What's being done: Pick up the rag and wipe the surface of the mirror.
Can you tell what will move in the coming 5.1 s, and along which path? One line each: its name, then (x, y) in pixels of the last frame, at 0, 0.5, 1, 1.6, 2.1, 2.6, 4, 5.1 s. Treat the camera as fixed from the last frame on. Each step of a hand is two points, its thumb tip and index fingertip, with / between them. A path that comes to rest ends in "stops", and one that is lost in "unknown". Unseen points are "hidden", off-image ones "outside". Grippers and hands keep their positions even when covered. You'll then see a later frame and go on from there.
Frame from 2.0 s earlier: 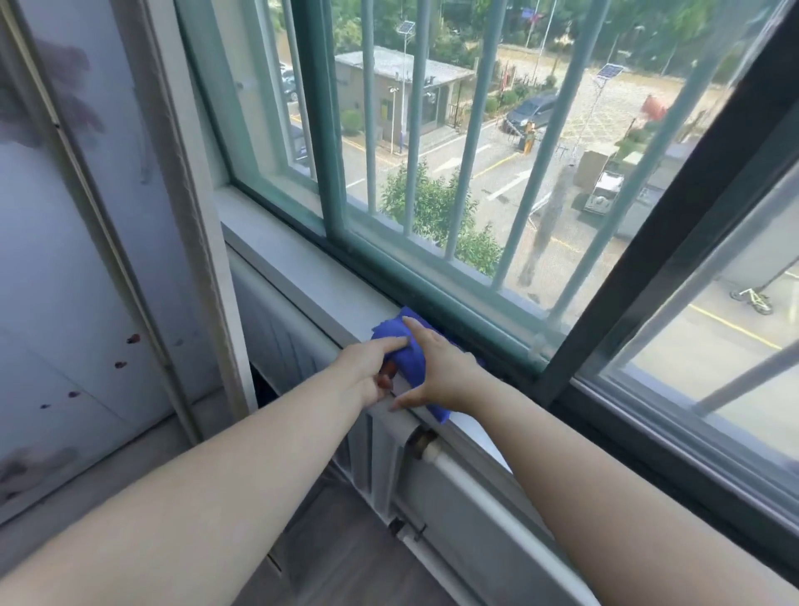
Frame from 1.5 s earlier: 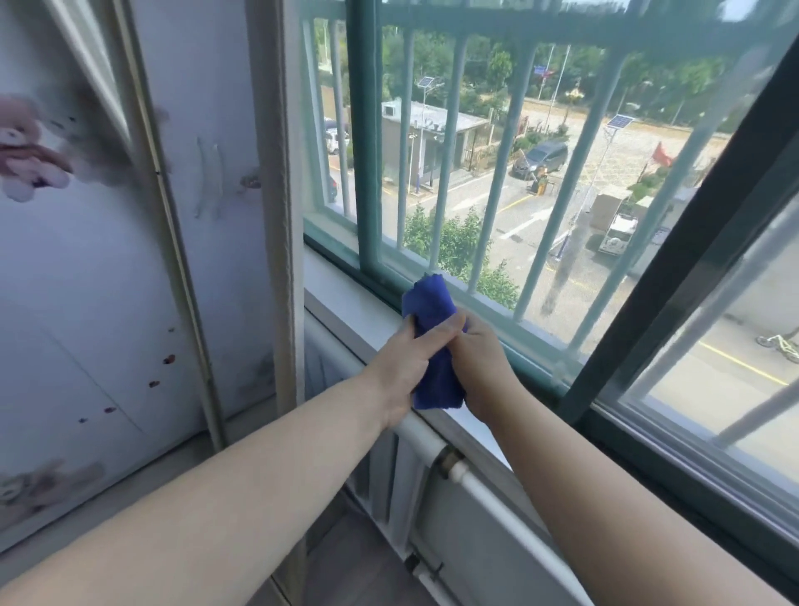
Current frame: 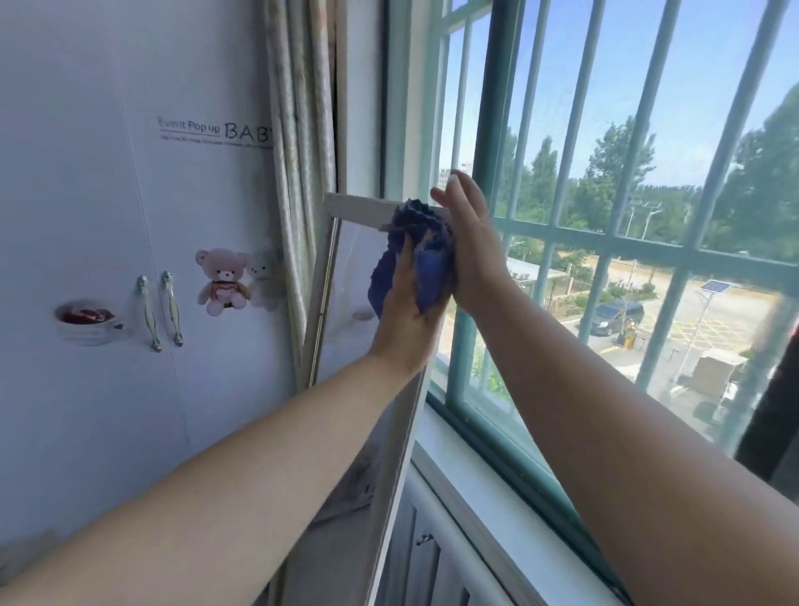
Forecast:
blue rag: (415, 260) (399, 298) (371, 259) (332, 248) (323, 337) (346, 249) (372, 399) (373, 390)
left hand: (451, 280)/(429, 241) (423, 316)/(425, 315) (393, 266)/(385, 251) (348, 241)/(334, 237) (334, 329)/(329, 334) (359, 233)/(364, 241) (392, 415)/(384, 395) (394, 397)/(382, 393)
right hand: (446, 184)/(445, 174) (426, 211)/(433, 207) (419, 224)/(430, 207) (417, 244)/(430, 210) (418, 245)/(431, 209) (420, 244)/(433, 210) (414, 284)/(420, 291) (423, 354)/(400, 365)

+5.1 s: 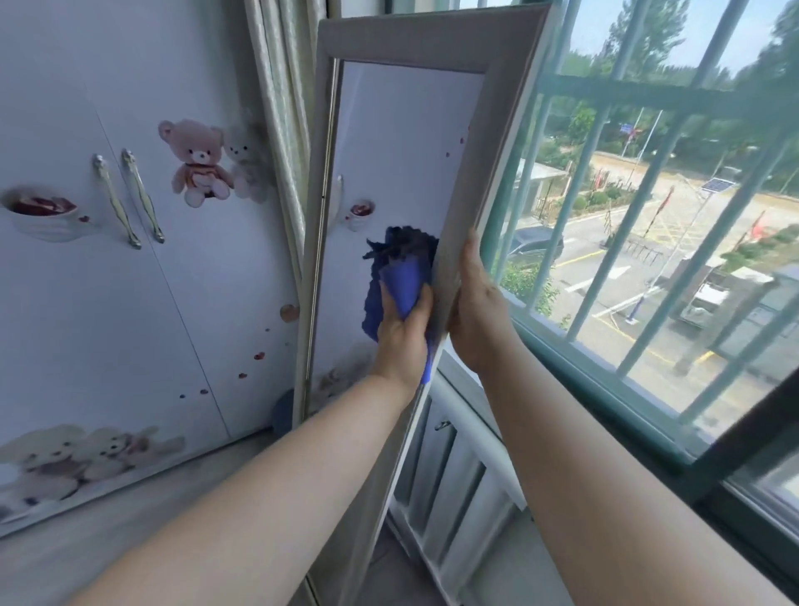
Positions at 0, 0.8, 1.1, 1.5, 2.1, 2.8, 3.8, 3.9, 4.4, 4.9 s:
blue rag: (399, 281) (358, 243) (329, 210) (323, 292) (380, 277) (407, 314) (395, 348) (393, 361) (382, 416) (382, 398)
left hand: (427, 288)/(407, 286) (382, 231)/(373, 236) (347, 194)/(334, 204) (332, 278)/(324, 294) (401, 292)/(390, 275) (435, 347)/(426, 323) (414, 375)/(402, 333) (413, 382)/(398, 346) (398, 432)/(395, 410) (396, 425)/(401, 386)
right hand: (466, 235)/(431, 252) (426, 267)/(419, 263) (427, 267)/(419, 262) (427, 262)/(419, 264) (430, 261)/(420, 262) (441, 267)/(422, 277) (428, 330)/(401, 325) (425, 333)/(396, 334) (420, 374)/(399, 374) (413, 382)/(393, 384)

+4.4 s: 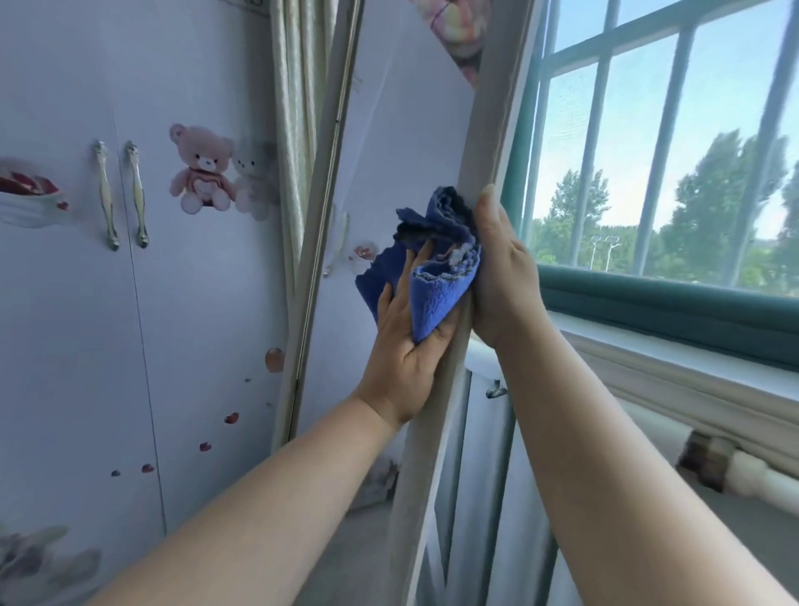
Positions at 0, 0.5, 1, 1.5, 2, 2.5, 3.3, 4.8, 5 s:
blue rag: (427, 262) (421, 263) (400, 298) (393, 199) (322, 335) (344, 189) (295, 338) (373, 454) (398, 394)
left hand: (452, 296)/(448, 241) (445, 296)/(445, 254) (431, 335)/(414, 284) (424, 206)/(405, 186) (346, 334)/(329, 324) (365, 172)/(357, 176) (314, 338)/(305, 335) (402, 489)/(395, 443) (427, 428)/(412, 374)
right hand: (478, 194)/(445, 212) (468, 218)/(438, 231) (448, 224)/(443, 216) (440, 250)/(442, 230) (435, 259)/(442, 229) (434, 272)/(443, 235) (428, 273)/(435, 231) (424, 345)/(423, 326) (429, 345)/(419, 332)

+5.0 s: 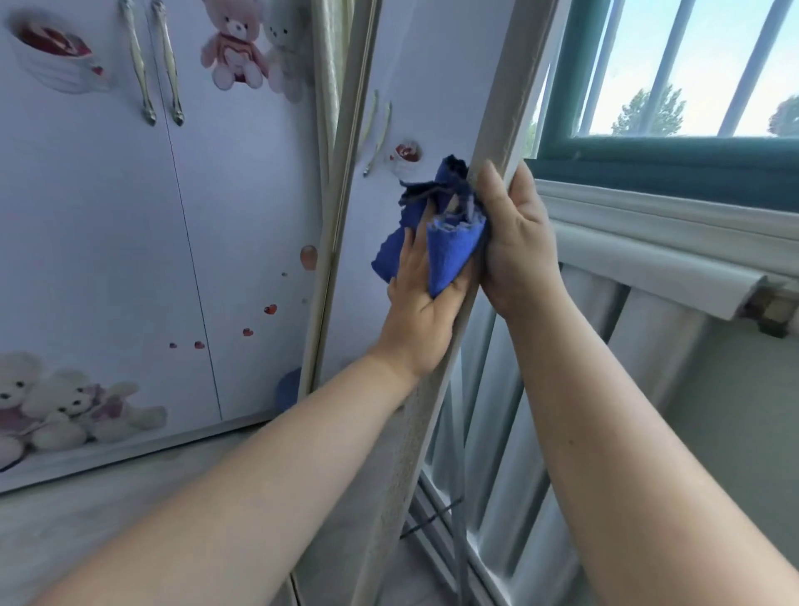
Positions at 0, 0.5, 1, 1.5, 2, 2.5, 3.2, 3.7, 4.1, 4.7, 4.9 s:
blue rag: (439, 231) (394, 391) (384, 234) (356, 296) (342, 318) (328, 340) (381, 418) (412, 337) (377, 474) (398, 400) (369, 471)
left hand: (469, 260)/(455, 218) (420, 425)/(401, 371) (409, 247)/(394, 228) (376, 289)/(361, 285) unknown
right hand: (478, 175)/(467, 161) (441, 230)/(444, 214) (440, 236)/(441, 224) (439, 248)/(443, 229) (439, 249)/(445, 233) (439, 252)/(440, 231) (442, 255)/(444, 234) (439, 246)/(445, 237) (438, 299)/(460, 265) (448, 374)/(458, 346) (441, 420)/(433, 424)

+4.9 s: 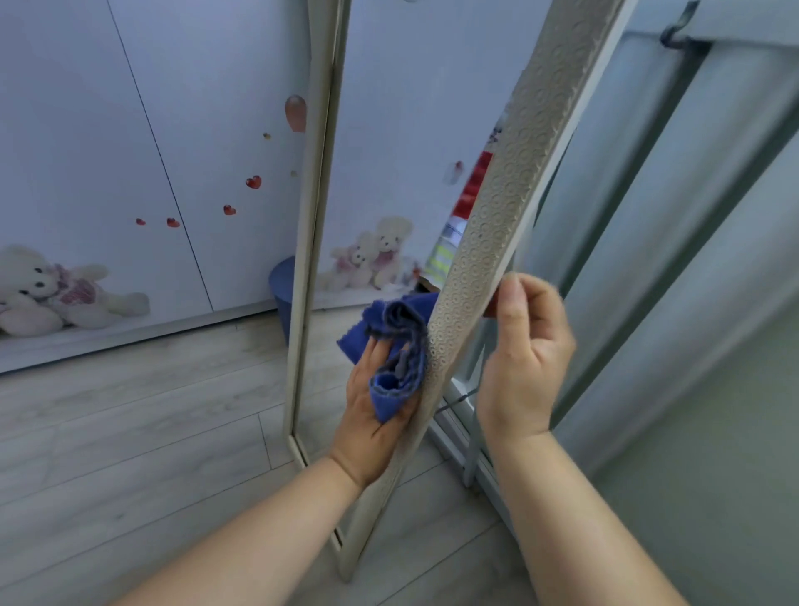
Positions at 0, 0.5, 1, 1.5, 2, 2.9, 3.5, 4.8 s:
blue rag: (393, 350) (426, 156) (344, 315) (327, 175) (323, 315) (353, 474) (365, 391) (341, 223)
left hand: (419, 385)/(390, 327) (447, 203)/(429, 136) (372, 309)/(354, 301) (354, 174)/(339, 172) (334, 299)/(327, 302) (367, 489)/(366, 465) (388, 409)/(369, 381) (360, 235)/(339, 215)
right hand: (507, 280)/(493, 286) (482, 244)/(441, 236) (482, 250)/(457, 233) (386, 237)/(378, 229) (357, 304)/(338, 320) (418, 358)/(399, 367) (411, 366)/(395, 344) (412, 382)/(407, 384)

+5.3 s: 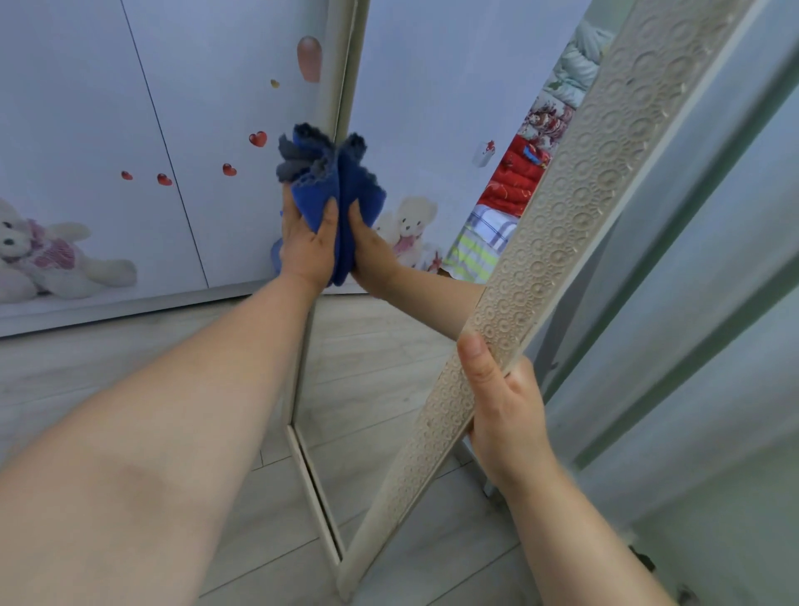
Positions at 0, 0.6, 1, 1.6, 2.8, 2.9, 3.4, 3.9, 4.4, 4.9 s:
blue rag: (315, 187) (315, 336) (343, 231) (405, 385) (383, 452) (369, 473) (361, 327) (323, 400) (335, 387) (356, 364)
left hand: (332, 204)/(298, 186) (317, 312)/(313, 326) (369, 242)/(355, 223) (439, 430)/(428, 363) (427, 498)/(389, 423) (410, 521)/(383, 457) (393, 351)/(359, 313) (339, 378)/(345, 384) (352, 373)/(343, 366) (389, 389)/(355, 353)
right hand: (459, 323)/(432, 290) (337, 321)/(312, 343) (437, 259)/(388, 280) (476, 344)/(431, 345) (478, 333)/(440, 364) (480, 324)/(442, 344) (475, 327)/(487, 387) (467, 340)/(476, 382) (429, 445)/(463, 431) (403, 421)/(401, 396)

